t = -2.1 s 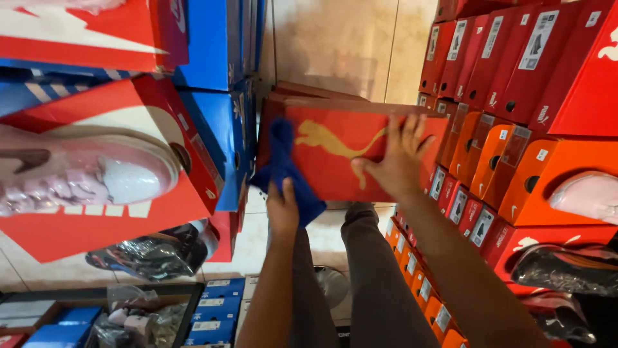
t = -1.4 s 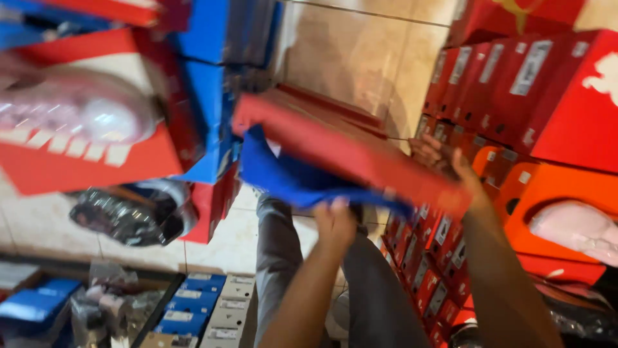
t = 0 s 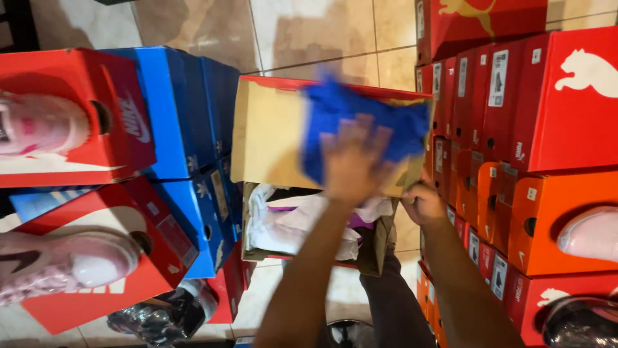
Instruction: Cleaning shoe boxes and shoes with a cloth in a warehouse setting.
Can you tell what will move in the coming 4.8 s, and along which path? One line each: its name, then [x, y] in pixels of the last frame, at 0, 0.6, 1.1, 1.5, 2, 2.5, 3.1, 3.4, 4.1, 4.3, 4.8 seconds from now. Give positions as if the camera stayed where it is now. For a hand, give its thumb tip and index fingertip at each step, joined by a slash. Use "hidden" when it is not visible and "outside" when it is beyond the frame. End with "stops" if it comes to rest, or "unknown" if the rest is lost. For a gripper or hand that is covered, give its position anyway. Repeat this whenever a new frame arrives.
blue cloth: [362, 126] [365, 124] [315, 125] [282, 115] outside [273, 263] [278, 256] [326, 210] [460, 32] [456, 63] [448, 77]
red Puma shoe box with gold logo: [323, 179] [322, 178] [324, 177] [330, 172] [318, 233] [317, 218] [313, 211] [351, 130] outside [500, 2] [484, 33]
left hand: [388, 163]/[385, 129] [391, 157]/[387, 126] [345, 139]/[335, 109] [314, 140]/[308, 115] [311, 334]/[303, 337] [275, 236]/[235, 214] [269, 226]/[239, 232] [292, 176]/[264, 184] outside/[428, 1] [444, 35]/[429, 38] [440, 52]/[424, 51]
right hand: [410, 201]/[408, 166] [405, 199]/[404, 164] [411, 201]/[405, 171] [415, 201]/[411, 170] [419, 223]/[405, 201] [373, 224]/[385, 207] [366, 216]/[381, 192] [442, 99]/[449, 76] outside outside [529, 27]/[549, 20]

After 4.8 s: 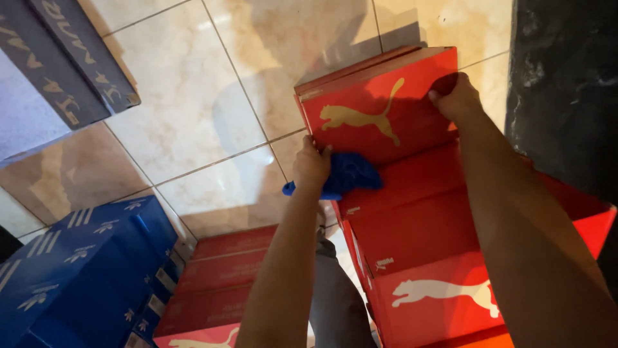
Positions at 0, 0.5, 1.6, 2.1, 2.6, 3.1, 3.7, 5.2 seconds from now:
blue cloth: [343, 174] [354, 301] outside [253, 319] [269, 292] [225, 295] [211, 297] [268, 277]
red Puma shoe box with gold logo: [379, 114] [372, 135] stops
red Puma shoe box with gold logo: [203, 331] [203, 331] [203, 331] [235, 302] [257, 293] [262, 289] [266, 295] [255, 290]
left hand: [329, 147]/[315, 141] [347, 280]/[343, 266] outside [221, 309]/[199, 307] [201, 308]/[199, 292] [216, 298]/[214, 285] [203, 316]/[205, 294] [211, 316]/[187, 298]
right hand: [433, 94]/[458, 79] outside outside [250, 345]/[240, 325] [260, 319]/[249, 302] [232, 318]/[216, 305] [205, 322]/[200, 279] [256, 288]/[248, 267]

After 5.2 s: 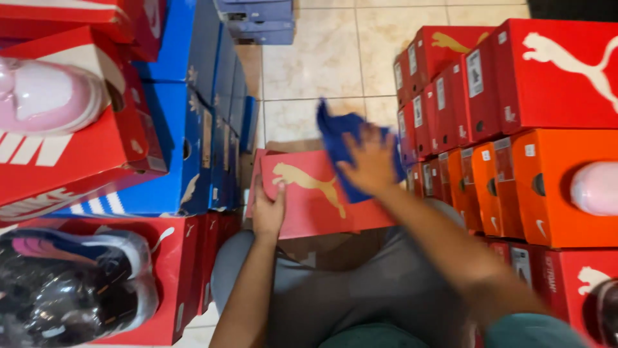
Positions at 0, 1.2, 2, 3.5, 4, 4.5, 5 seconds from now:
blue cloth: [357, 153] [339, 211] [299, 220] [299, 201] [315, 136] [408, 138] [327, 174]
red Puma shoe box with gold logo: [323, 191] [327, 172] [331, 170] [332, 183] [326, 181] [320, 176] [322, 185]
left hand: [285, 180]/[260, 172] [276, 176]/[255, 169] [277, 175]/[256, 170] [290, 202]/[269, 191] [302, 129]/[288, 136] [397, 131]/[389, 131] [328, 188]/[330, 159]
right hand: [339, 168]/[344, 138] [347, 186]/[344, 194] [285, 201]/[286, 214] [351, 188]/[351, 151] [338, 183]/[349, 159] [342, 183]/[348, 164] [350, 184]/[360, 165]

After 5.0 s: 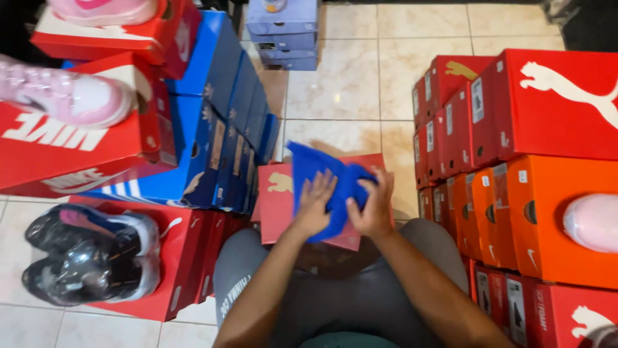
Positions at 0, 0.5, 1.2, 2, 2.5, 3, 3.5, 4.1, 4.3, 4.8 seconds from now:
blue cloth: [328, 189] [381, 202] [379, 144] [310, 125] [313, 130] [314, 129] [327, 122] [321, 154] [388, 195] [396, 190]
red Puma shoe box with gold logo: [323, 198] [319, 208] [319, 173] [323, 155] [328, 161] [330, 159] [327, 159] [326, 163] [323, 166] [337, 196]
left hand: [331, 202]/[334, 176] [277, 229]/[261, 212] [239, 138]/[242, 122] [255, 132]/[258, 122] [255, 137]/[259, 129] [254, 138]/[259, 134] [253, 135]/[258, 133] [250, 139]/[254, 134] [241, 148]/[250, 129] [298, 191]/[264, 174]
right hand: [347, 198]/[356, 180] [365, 198]/[389, 175] [375, 133]/[406, 118] [284, 133]/[294, 112] [287, 136]/[289, 112] [288, 137]/[293, 107] [301, 124]/[312, 97] [317, 154]/[318, 148] [387, 172]/[385, 157] [401, 178]/[410, 173]

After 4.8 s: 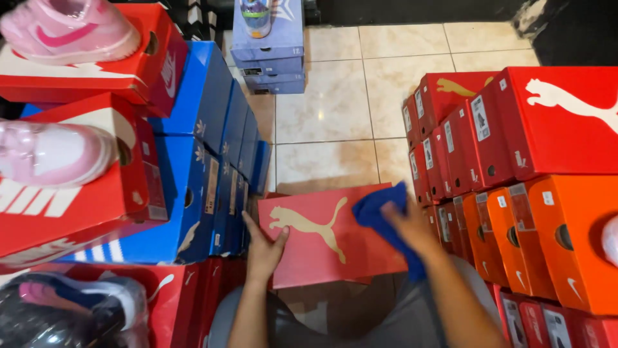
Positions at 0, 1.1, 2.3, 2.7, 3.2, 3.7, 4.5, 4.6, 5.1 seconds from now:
blue cloth: [388, 217] [515, 129] [520, 108] [513, 121] outside [439, 145] [302, 225] [300, 222] [311, 228]
red Puma shoe box with gold logo: [330, 234] [422, 122] [475, 69] [470, 83] [382, 81] stops
red Puma shoe box with gold logo: hidden hidden [297, 229] [297, 229] [297, 229] [297, 229] [330, 248] [332, 245] [322, 226]
left hand: [285, 231]/[245, 215] [304, 147]/[267, 150] [438, 88]/[405, 98] [431, 104]/[399, 113] [333, 215]/[325, 222] [275, 299]/[257, 288] [272, 233]/[265, 224] [271, 234]/[263, 224] [266, 224]/[261, 233]
right hand: [392, 204]/[399, 198] [507, 120]/[491, 130] [521, 103]/[529, 106] [521, 119]/[528, 117] outside [451, 130]/[454, 132] [302, 255]/[286, 245] [297, 247]/[283, 240] [330, 249]/[307, 233]

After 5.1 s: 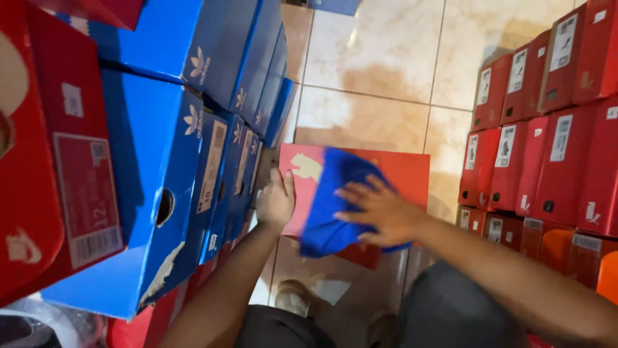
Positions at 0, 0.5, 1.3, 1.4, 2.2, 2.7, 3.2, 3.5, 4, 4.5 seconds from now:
blue cloth: [343, 203] [329, 166] [396, 159] [389, 160] [322, 189] [314, 179] [364, 190] [423, 191] [417, 227] [396, 203]
red Puma shoe box with gold logo: [355, 195] [359, 196] [352, 194] [352, 194] [352, 185] [368, 192] [357, 190] [348, 186] [347, 189] [354, 188]
left hand: [290, 174]/[282, 178] [286, 174]/[281, 176] [281, 174]/[277, 172] [281, 174]/[278, 170] [278, 171]/[280, 166] [275, 172]/[268, 158] [295, 170]/[279, 149] [309, 173]/[279, 154] [308, 174]/[281, 158] [307, 174]/[280, 159]
right hand: [359, 235]/[337, 209] [325, 174]/[329, 143] [385, 168]/[392, 147] [371, 171]/[381, 145] [326, 237]/[317, 206] [302, 218]/[301, 183] [343, 212]/[350, 170] [402, 192]/[436, 173] [400, 224]/[412, 221] [357, 218]/[378, 178]

